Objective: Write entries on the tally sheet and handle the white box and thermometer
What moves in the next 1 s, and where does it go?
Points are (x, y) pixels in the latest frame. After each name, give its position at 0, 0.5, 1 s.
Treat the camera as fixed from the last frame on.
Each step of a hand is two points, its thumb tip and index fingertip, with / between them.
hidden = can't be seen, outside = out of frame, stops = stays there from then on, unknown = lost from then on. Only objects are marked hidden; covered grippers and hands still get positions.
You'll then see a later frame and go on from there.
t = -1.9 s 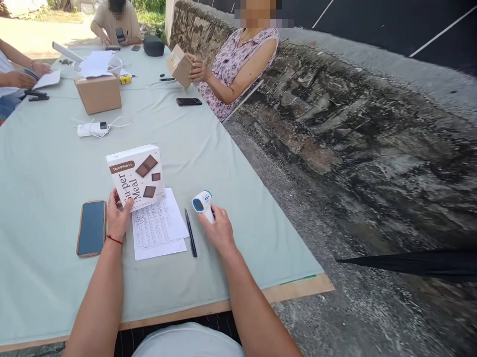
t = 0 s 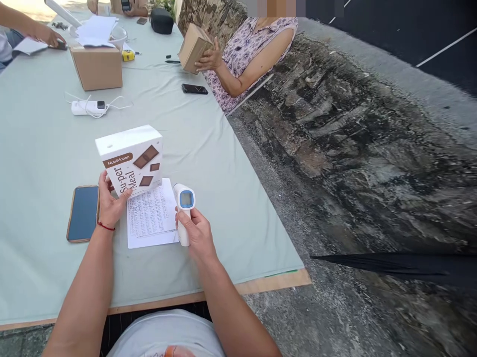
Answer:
white and blue infrared thermometer: (184, 207) (205, 199) (205, 201)
left hand: (133, 190)/(110, 169) (135, 190)/(113, 168) (140, 199)/(113, 171)
right hand: (178, 210)/(175, 210) (199, 206)/(208, 199) (191, 215)/(192, 209)

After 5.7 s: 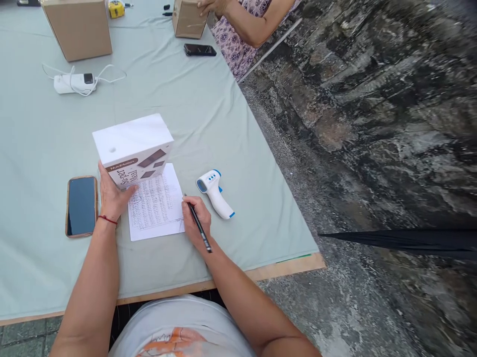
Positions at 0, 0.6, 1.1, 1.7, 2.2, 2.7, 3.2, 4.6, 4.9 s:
white Super Meal box: (134, 152) (134, 149) (138, 152) (141, 154) (139, 153) (137, 150) (138, 150) (151, 160) (151, 160)
white and blue infrared thermometer: (214, 191) (210, 186) (181, 188) (160, 188) (161, 191) (184, 195) (191, 196) (210, 193) (210, 193)
black pen: (198, 224) (160, 219) (160, 219) (160, 219) (160, 219) (160, 219) (160, 219) (165, 222) (214, 215)
right hand: (185, 204)/(181, 202) (196, 197)/(199, 184) (179, 194)/(176, 199) (157, 194)/(156, 198) (155, 198)/(157, 198) (178, 204)/(176, 205) (185, 203)/(181, 203) (183, 210)/(177, 214) (187, 209)/(188, 209)

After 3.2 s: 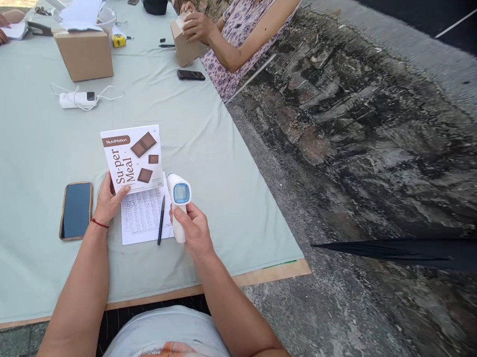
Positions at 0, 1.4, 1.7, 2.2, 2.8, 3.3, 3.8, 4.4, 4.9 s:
white Super Meal box: (133, 159) (143, 167) stops
white and blue infrared thermometer: (179, 200) (198, 199) stops
black pen: (161, 220) (158, 227) (203, 218) (192, 222) stops
left hand: (131, 184)/(123, 170) (139, 201)/(121, 175) (141, 205)/(120, 175) (143, 205)/(122, 177) (144, 207)/(123, 176) (145, 207)/(123, 173) (145, 207)/(123, 174) (143, 207)/(123, 172) (145, 203)/(123, 174)
right hand: (173, 206)/(171, 207) (174, 216)/(169, 220) (177, 214)/(179, 214) (170, 220)/(171, 222) (171, 220)/(172, 222) (173, 220)/(173, 222) stops

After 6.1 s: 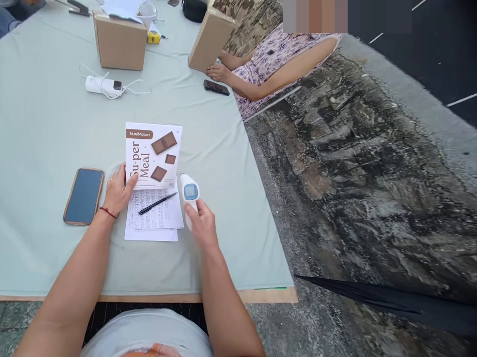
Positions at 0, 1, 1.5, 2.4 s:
white and blue infrared thermometer: (189, 196) (165, 192) (168, 198) (206, 201)
left hand: (136, 175)/(134, 166) (139, 176)/(136, 166) (139, 175)/(135, 166) (139, 179)/(126, 157)
right hand: (184, 204)/(183, 204) (162, 197)/(158, 201) (162, 205)/(161, 205) (201, 210)/(210, 203)

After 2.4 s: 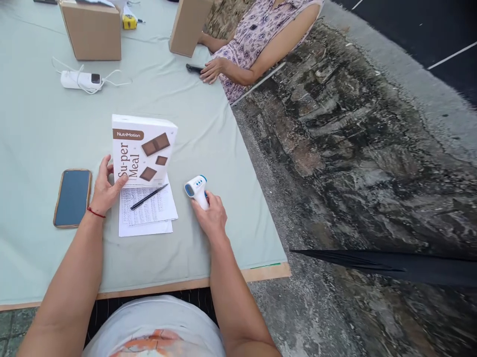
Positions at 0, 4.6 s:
white Super Meal box: (142, 151) (154, 164)
white and blue infrared thermometer: (198, 190) (203, 199)
black pen: (149, 196) (190, 219)
left hand: (127, 177)/(112, 155) (140, 206)/(131, 177)
right hand: (194, 200)/(202, 192) (173, 217)/(172, 218)

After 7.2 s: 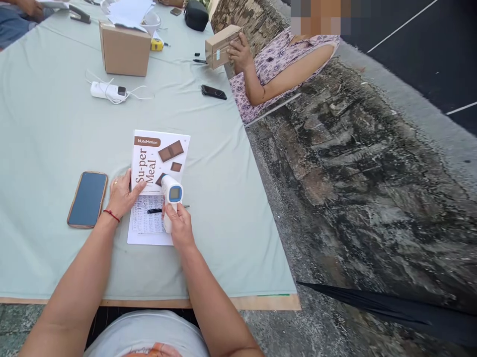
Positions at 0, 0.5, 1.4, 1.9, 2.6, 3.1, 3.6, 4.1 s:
white Super Meal box: (160, 163) (160, 163) (156, 161) (168, 164) (172, 174) (173, 170) stops
white and blue infrared thermometer: (171, 197) (170, 199) (208, 211) (205, 203) (208, 209) stops
black pen: (160, 210) (160, 210) (160, 210) (160, 210) (174, 219) (203, 240) (199, 237) (198, 237)
left hand: (145, 181)/(140, 175) (145, 181)/(141, 175) (145, 180)/(141, 173) (149, 186)/(141, 165) (149, 200)/(143, 172) (150, 210)/(139, 173) (150, 218)/(140, 173) (150, 217)/(140, 173)
right hand: (165, 203)/(160, 205) (162, 204)/(159, 204) (194, 217)/(193, 213) (202, 208)/(209, 205) (184, 222)/(182, 224) (180, 227)/(180, 225) (177, 229)/(177, 232) (178, 230)/(178, 233)

